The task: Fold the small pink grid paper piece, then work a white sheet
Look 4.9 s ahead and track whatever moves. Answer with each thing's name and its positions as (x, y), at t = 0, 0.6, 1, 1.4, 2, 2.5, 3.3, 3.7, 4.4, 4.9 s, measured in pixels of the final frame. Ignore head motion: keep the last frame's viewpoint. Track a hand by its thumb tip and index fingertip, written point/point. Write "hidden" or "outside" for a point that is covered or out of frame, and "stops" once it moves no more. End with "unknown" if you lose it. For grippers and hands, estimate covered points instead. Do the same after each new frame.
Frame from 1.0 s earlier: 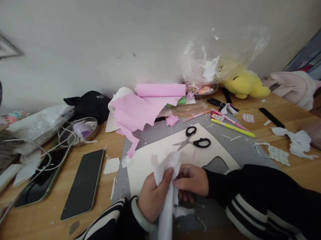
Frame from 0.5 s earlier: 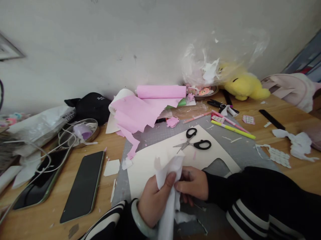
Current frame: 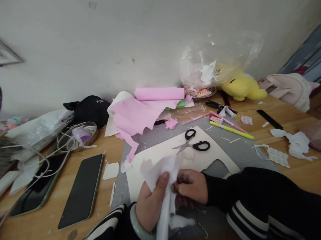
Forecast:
left hand: (168, 173)/(173, 177) (172, 175)/(178, 186) (168, 171)/(175, 179) (168, 172)/(174, 181) (171, 174)/(176, 185) (176, 177)/(183, 191) (169, 172)/(173, 183) (176, 178)/(178, 183) (173, 173)/(173, 172) (173, 174)/(175, 172)
right hand: (177, 191)/(175, 190) (176, 191)/(172, 191) (175, 190)/(174, 187) (175, 190)/(176, 188) (176, 192)/(174, 191) (176, 193)/(172, 195) (174, 188)/(173, 188) (176, 186)/(172, 187) (174, 187)/(175, 186) (177, 176)/(177, 173)

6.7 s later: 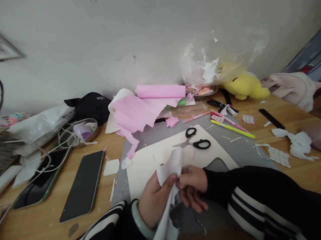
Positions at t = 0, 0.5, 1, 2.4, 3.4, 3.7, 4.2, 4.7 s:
right hand: (180, 186)/(186, 201) (180, 187)/(187, 204) (178, 186)/(187, 203) (180, 186)/(183, 196) (183, 191)/(183, 200) (179, 192)/(179, 202) (182, 194)/(178, 202) (183, 194)/(181, 205)

